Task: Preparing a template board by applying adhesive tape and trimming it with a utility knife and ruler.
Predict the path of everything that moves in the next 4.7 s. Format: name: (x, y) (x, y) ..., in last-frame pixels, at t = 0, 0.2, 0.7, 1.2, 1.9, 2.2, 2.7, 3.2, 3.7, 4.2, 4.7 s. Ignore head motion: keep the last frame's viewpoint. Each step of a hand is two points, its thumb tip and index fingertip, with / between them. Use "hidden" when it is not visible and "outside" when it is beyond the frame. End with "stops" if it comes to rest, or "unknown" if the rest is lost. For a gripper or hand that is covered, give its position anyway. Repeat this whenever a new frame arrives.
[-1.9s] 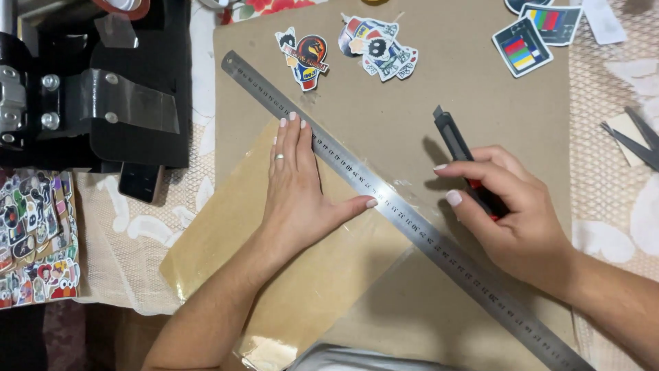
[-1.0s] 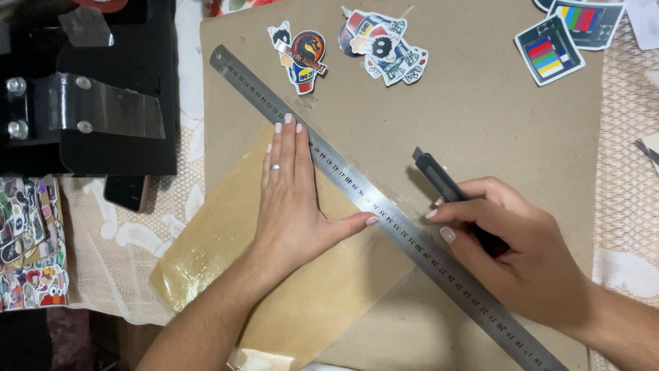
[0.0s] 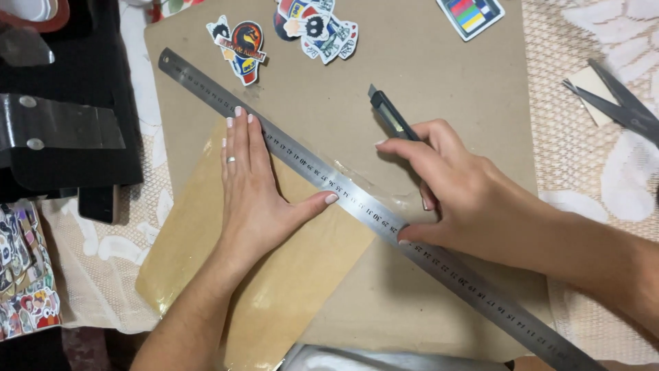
black and red utility knife: (406, 139) (405, 142) (407, 143) (404, 143) (345, 157) (259, 133) (247, 117) (237, 121) (251, 131) (283, 157) (338, 207)
long steel ruler: (379, 220) (382, 221) (383, 222) (379, 218) (376, 219) (351, 208) (332, 197) (322, 211) (325, 215) (346, 229) (360, 227)
left hand: (333, 196)/(251, 117) (332, 196)/(252, 116) (333, 196)/(251, 116) (335, 197)/(250, 117) (327, 191)/(247, 120) (330, 197)/(244, 123) (334, 194)/(231, 116) (314, 213)/(230, 129) (311, 214)/(231, 130) (315, 210)/(234, 134) (321, 208)/(236, 134)
right hand: (405, 245)/(383, 153) (404, 242)/(380, 152) (402, 242)/(380, 152) (404, 243)/(381, 157) (371, 190)/(331, 136) (266, 139)/(249, 117) (247, 116)/(234, 104) (236, 124)/(223, 110) (249, 128)/(255, 131) (287, 160)/(294, 166) (342, 222)/(342, 213)

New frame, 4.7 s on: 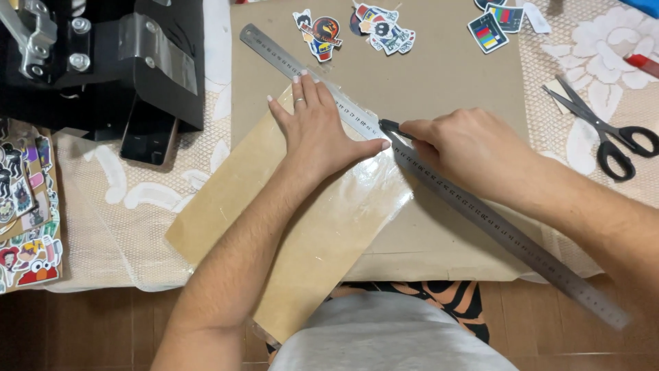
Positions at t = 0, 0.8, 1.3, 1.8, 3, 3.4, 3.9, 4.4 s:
black and red utility knife: (417, 136) (500, 189) (483, 148) (379, 86) (347, 85) (383, 107) (467, 167) (474, 133)
long steel ruler: (417, 166) (427, 170) (421, 163) (406, 157) (380, 145) (399, 155) (419, 160) (429, 160)
right hand: (423, 145)/(416, 143) (509, 197)/(491, 180) (492, 163)/(468, 154) (393, 107)/(373, 67) (364, 96)/(345, 81) (405, 123)/(383, 105) (501, 187)/(466, 163) (459, 203)/(484, 130)

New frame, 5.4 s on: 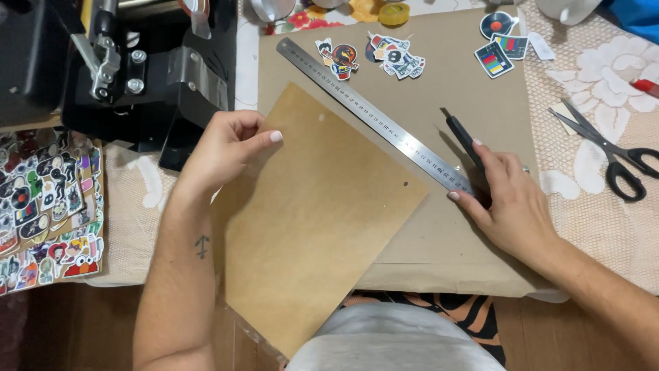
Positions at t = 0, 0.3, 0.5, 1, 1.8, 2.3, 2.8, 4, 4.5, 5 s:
black and red utility knife: (466, 143) (457, 159) (484, 188) stops
long steel ruler: (424, 158) (488, 214) stops
taped brown template board: (307, 214) (305, 186) (301, 165) (322, 133) (306, 184) (353, 212) (361, 170) (366, 176) (372, 174) (373, 177)
left hand: (282, 135)/(265, 148) (260, 127)/(255, 131) (232, 99)/(227, 107) (189, 62)/(189, 62) (190, 237)/(157, 214) (241, 167)/(230, 142) (213, 130)/(204, 129) (305, 257)/(305, 255) (299, 252)/(296, 253) (298, 255)/(285, 254)
right hand: (456, 194)/(478, 142) (463, 185)/(487, 132) (502, 160)/(475, 120) (480, 158)/(473, 130) (417, 202)/(409, 184) (456, 209)/(461, 191) (515, 159)/(542, 124) (326, 266)/(325, 249) (322, 259)/(326, 251) (321, 255)/(326, 247)

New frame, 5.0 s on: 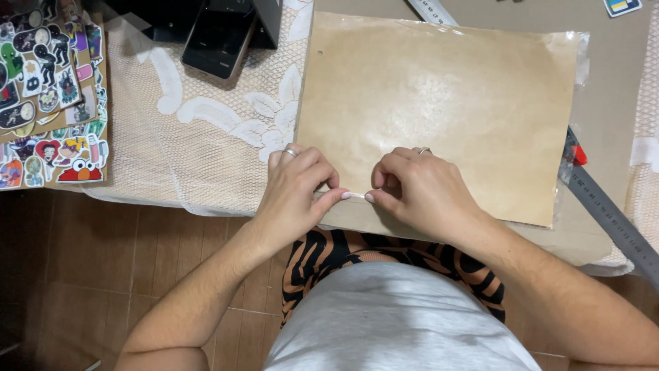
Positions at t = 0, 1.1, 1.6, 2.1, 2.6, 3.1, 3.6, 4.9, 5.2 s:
taped brown template board: (437, 118) (439, 116) (441, 118) (442, 120) (442, 123) (442, 117) (440, 114) (425, 112) (412, 109)
left hand: (347, 194)/(332, 191) (289, 180)/(285, 172) (349, 195)/(333, 183) (338, 196)/(326, 176) (338, 193)/(323, 174) (423, 217)/(415, 179) (415, 203)/(417, 175) (434, 204)/(451, 151) (408, 181)/(422, 142)
right hand: (375, 197)/(381, 189) (376, 196)/(386, 192) (375, 197)/(385, 193) (376, 197)/(384, 192) (381, 194)/(385, 189) (416, 219)/(425, 172) (421, 207)/(424, 168) (456, 209)/(457, 152) (515, 193)/(513, 155)

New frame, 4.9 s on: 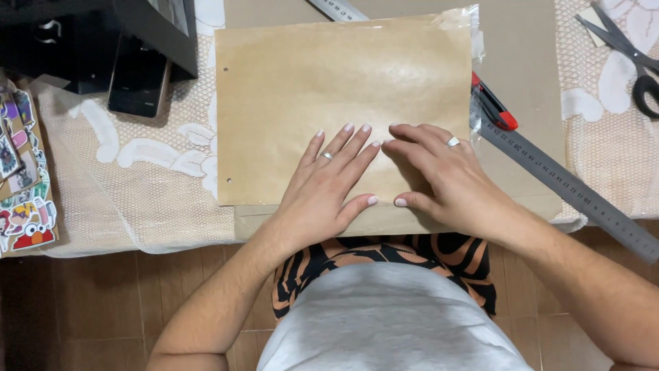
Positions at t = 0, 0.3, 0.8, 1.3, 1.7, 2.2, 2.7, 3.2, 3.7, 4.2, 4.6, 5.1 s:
taped brown template board: (345, 111) (329, 111) (333, 108) (336, 106) (335, 105) (335, 105) (336, 106) (340, 108) (334, 105) (337, 104) (345, 101) (347, 103)
left hand: (376, 198)/(379, 144) (341, 182)/(349, 141) (410, 200)/(406, 140) (419, 205)/(406, 139) (437, 201)/(413, 135) (445, 195)/(418, 130) (432, 194)/(416, 138) (406, 249)/(399, 202) (393, 251)/(370, 189) (367, 272)/(353, 203) (354, 246)/(316, 185) (284, 228)/(212, 171)
right hand: (397, 199)/(385, 143) (443, 174)/(435, 136) (420, 208)/(414, 159) (447, 206)/(435, 148) (448, 206)/(438, 152) (461, 198)/(465, 204) (457, 199)/(462, 182) (461, 190)/(450, 185) (426, 218)/(428, 187) (424, 206)/(429, 190) stops

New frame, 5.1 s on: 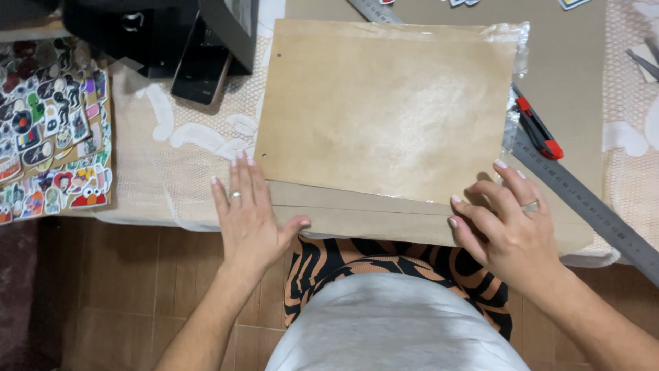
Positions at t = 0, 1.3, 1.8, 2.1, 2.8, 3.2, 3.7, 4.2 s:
black and red utility knife: (534, 123) (534, 123) (544, 134) (533, 105) (532, 96) (545, 63) (563, 77) (563, 77)
long steel ruler: (520, 147) (520, 147) (517, 136) (503, 126) (502, 119) (517, 69) (524, 72) (524, 72)
taped brown template board: (386, 111) (371, 152) (370, 149) (353, 159) stops
left hand: (310, 221)/(252, 161) (444, 141)/(450, 89) (474, 133)/(482, 74) (445, 152)/(456, 94) (458, 159)/(465, 90) (457, 161)/(465, 93) (464, 161)/(452, 78) (462, 159)/(450, 79)
right hand: (453, 216)/(458, 205) (469, 81)/(462, 79) (530, 154)/(542, 106) (541, 120)/(550, 87) (492, 145)/(527, 79) (524, 101)/(548, 54) (429, 133)/(448, 87) (448, 141)/(482, 93)

